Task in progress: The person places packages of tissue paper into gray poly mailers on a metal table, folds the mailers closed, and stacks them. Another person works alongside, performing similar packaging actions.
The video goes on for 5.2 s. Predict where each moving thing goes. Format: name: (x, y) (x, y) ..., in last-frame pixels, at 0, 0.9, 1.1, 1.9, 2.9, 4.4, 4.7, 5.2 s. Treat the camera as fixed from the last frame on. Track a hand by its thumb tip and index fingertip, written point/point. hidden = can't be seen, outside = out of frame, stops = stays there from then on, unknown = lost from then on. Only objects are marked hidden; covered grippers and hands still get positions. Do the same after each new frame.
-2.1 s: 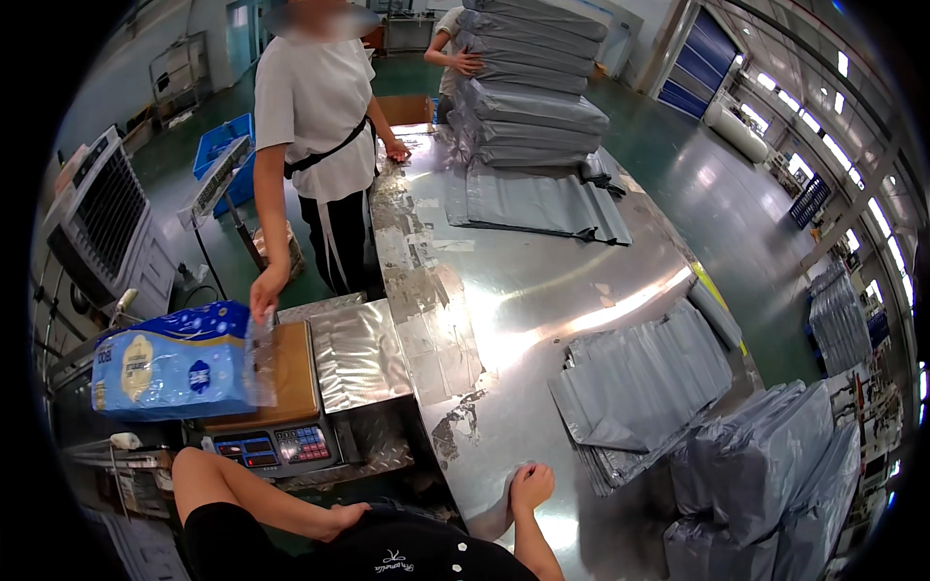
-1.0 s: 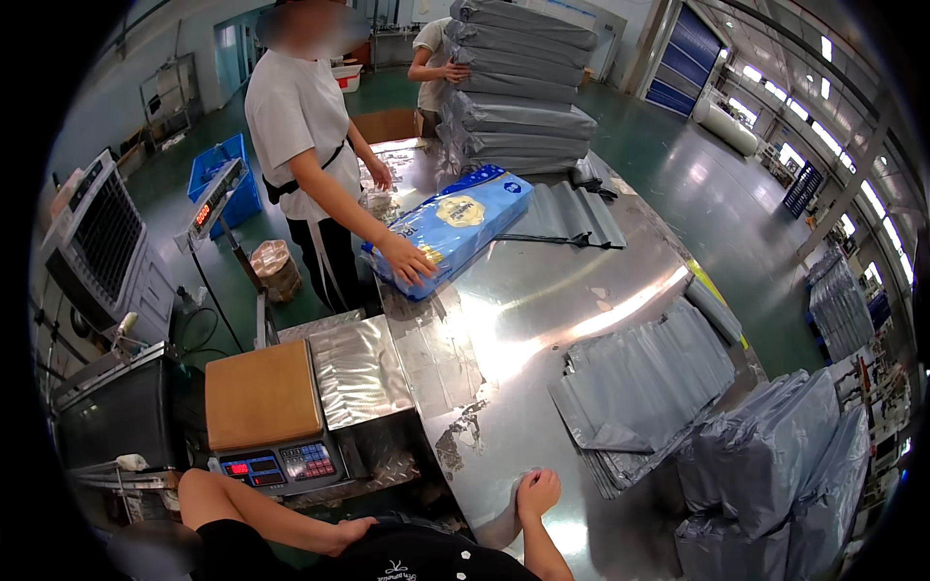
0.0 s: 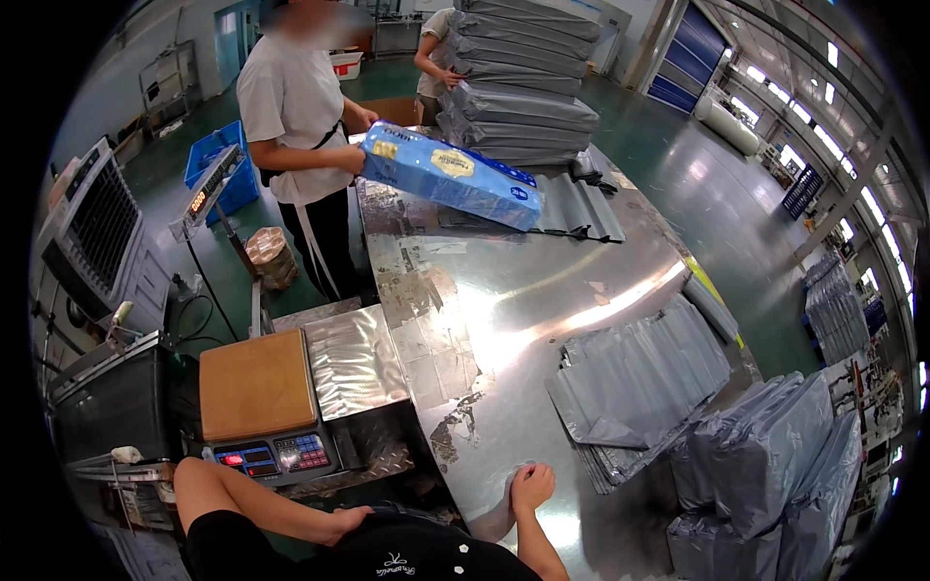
left hand: (371, 514)/(360, 527) (374, 512)/(350, 521) (369, 512)/(356, 523) (371, 516)/(352, 525) (381, 514)/(376, 528) (367, 516)/(339, 527) stops

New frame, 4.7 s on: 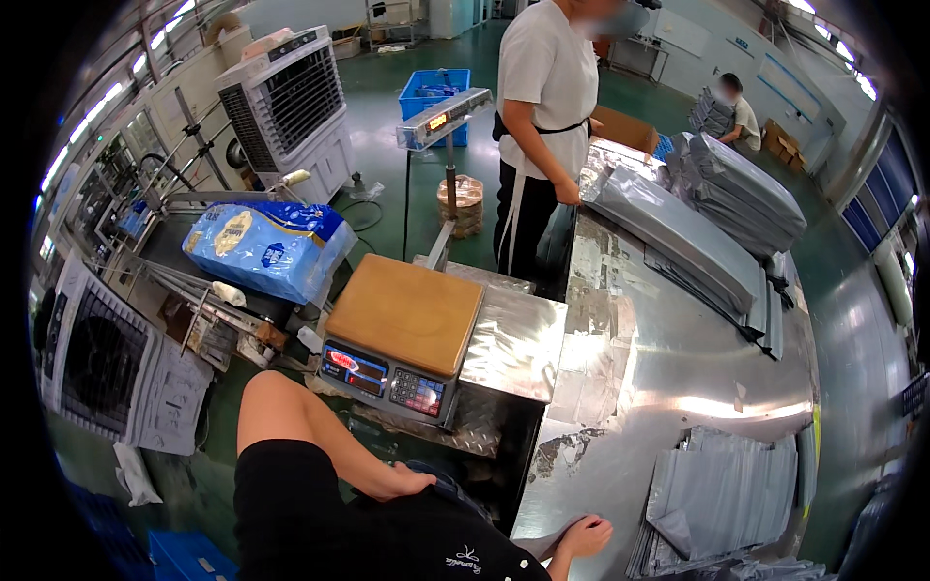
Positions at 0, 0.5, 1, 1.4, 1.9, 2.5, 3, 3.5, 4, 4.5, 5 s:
blue tissue paper package: (267, 250) (267, 250) (267, 250) (430, 298) (484, 307) (662, 455) (642, 496) outside outside outside outside
gray poly mailer: (724, 498) (724, 498) (724, 498) (724, 498) (724, 498) (724, 498) (724, 498) (724, 498) (728, 510) (724, 517) (717, 520)
left hand: (438, 479)/(400, 469) (439, 478)/(400, 465) (453, 359)/(452, 352) (301, 220)/(281, 228) (344, 218)/(349, 223) (537, 487)/(530, 468) (571, 514)/(585, 469) (586, 558)/(594, 558) (651, 513)/(675, 520) (654, 525)/(669, 529) (635, 546)/(646, 555)
right hand: (600, 520)/(597, 526) (599, 521)/(597, 526) (597, 522)/(596, 526) (594, 518)/(592, 523) (582, 520)/(581, 525) (627, 526)/(621, 513) (643, 538)/(633, 521) outside outside outside outside

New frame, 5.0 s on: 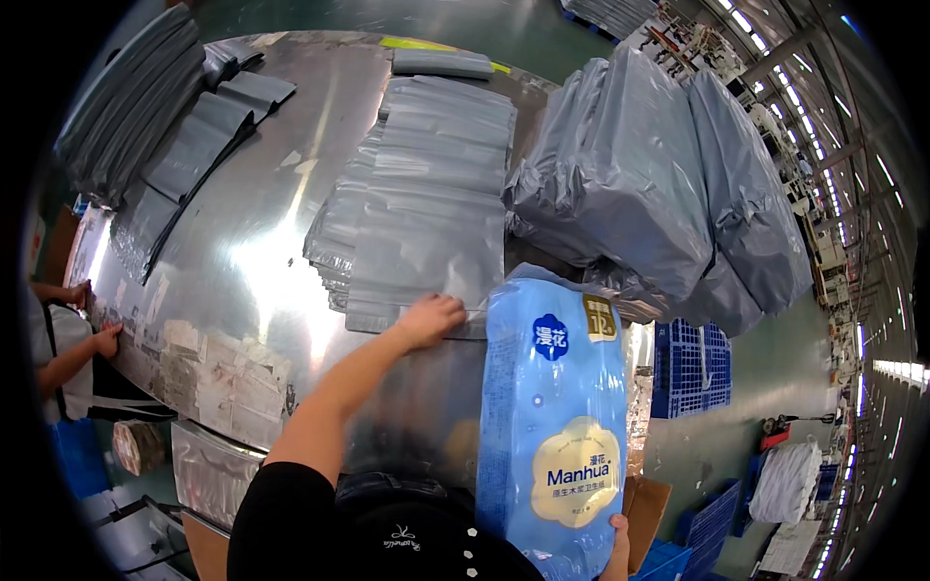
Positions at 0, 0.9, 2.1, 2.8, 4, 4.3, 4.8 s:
blue tissue paper package: (555, 428) (455, 414) (440, 414) (483, 404) (528, 414) (523, 407) (533, 412)
gray poly mailer: (433, 225) (431, 183) (449, 192) (447, 199) (417, 166) (416, 157) (401, 214)
left hand: (447, 327)/(462, 312) (400, 242)/(389, 233) (373, 247)/(372, 238) (384, 269)/(389, 258) (350, 216)/(330, 212) (367, 211)/(351, 185) (334, 282)/(331, 277)
right hand: (612, 513)/(591, 498) (548, 448)/(525, 430) (542, 448)/(511, 426) (565, 448)/(547, 436) (601, 478)/(581, 469) stops

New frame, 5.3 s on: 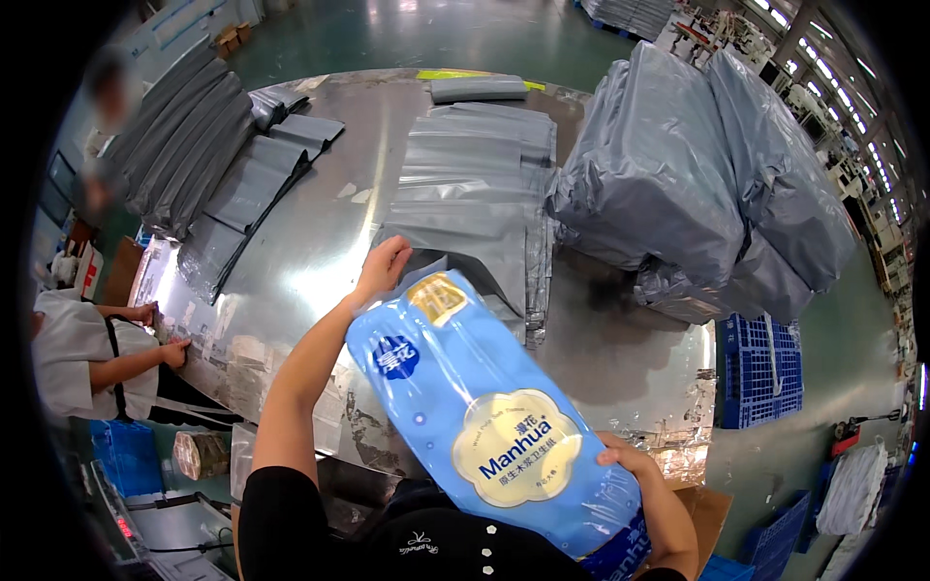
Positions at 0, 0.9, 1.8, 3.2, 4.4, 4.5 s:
blue tissue paper package: (494, 421) (517, 413) (509, 379) (445, 444) (461, 381) (459, 384)
gray poly mailer: (462, 218) (440, 228) (386, 253) (484, 214) (426, 266) (422, 268)
left hand: (408, 254)/(406, 253) (392, 321)/(382, 316) (421, 301)/(401, 317) (435, 422)/(423, 363) (410, 388)/(406, 375) (408, 389)/(404, 377)
right hand: (602, 460)/(574, 440) (600, 437)/(586, 437) (599, 400)/(580, 390) (505, 443)/(515, 418) (523, 375)/(534, 377) (523, 379)/(533, 381)

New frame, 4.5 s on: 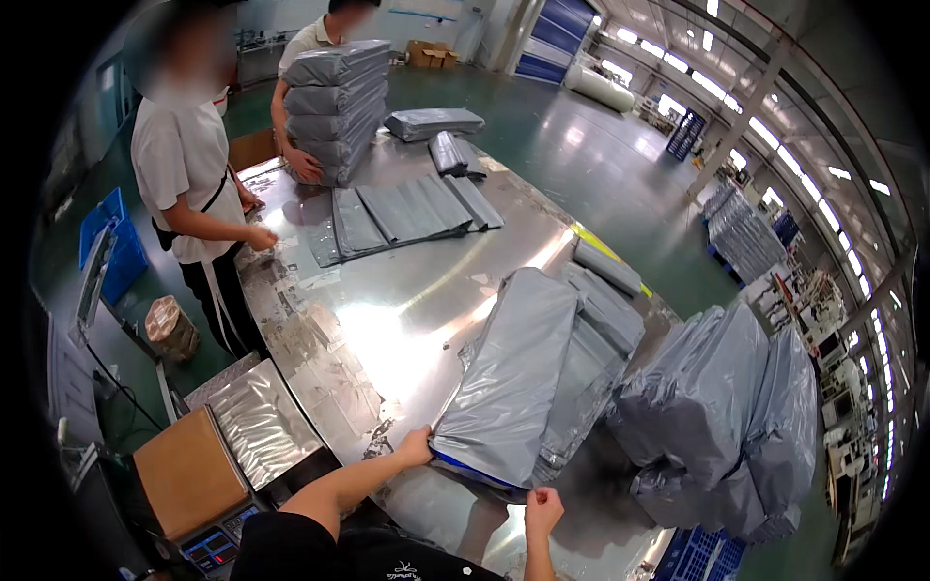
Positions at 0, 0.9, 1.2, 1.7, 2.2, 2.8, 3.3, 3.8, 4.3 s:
gray poly mailer: (510, 375) (512, 350) (517, 352) (469, 382) (470, 390) (472, 389) (470, 393) (472, 378) (473, 377)
left hand: (431, 449)/(432, 438) (445, 437)/(434, 435) (449, 448)/(437, 453) (388, 497)/(386, 498) (380, 503)/(386, 504) (390, 504)/(395, 503) (361, 493)/(372, 485) (387, 474)/(402, 471) (387, 471)/(399, 466)
right hand: (529, 495)/(534, 500) (484, 467)/(486, 453) (483, 454)/(485, 440) (447, 495)/(450, 485) (388, 501)/(389, 498) (398, 502)/(399, 495) outside (504, 514)/(492, 500) (525, 500)/(521, 492)

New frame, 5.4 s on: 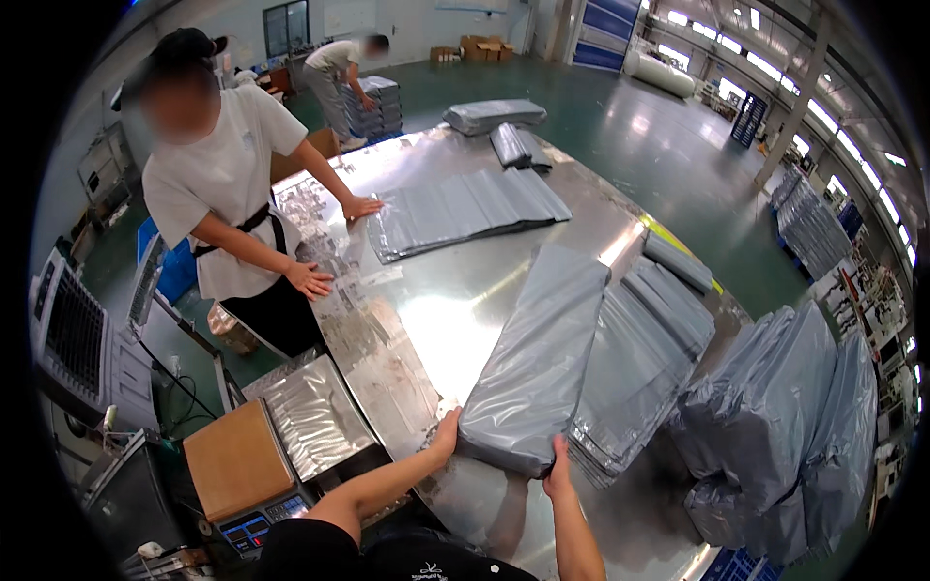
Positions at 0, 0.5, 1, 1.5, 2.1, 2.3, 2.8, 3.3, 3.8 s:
gray poly mailer: (535, 360) (605, 352) (814, 394) (803, 396) (794, 393) stops
left hand: (455, 411)/(456, 417) (514, 421)/(529, 400) (761, 393)/(762, 368) (659, 485)/(679, 458) (441, 492)/(427, 495) (444, 486)/(430, 495) (448, 486)/(436, 495) stops
right hand: (558, 438)/(553, 429) (640, 459)/(654, 422) (826, 489)/(821, 472) (779, 434)/(815, 415) (588, 456)/(603, 441) (569, 429)/(577, 410) (605, 465)/(611, 463) (578, 513)/(595, 503) (581, 513)/(597, 503)

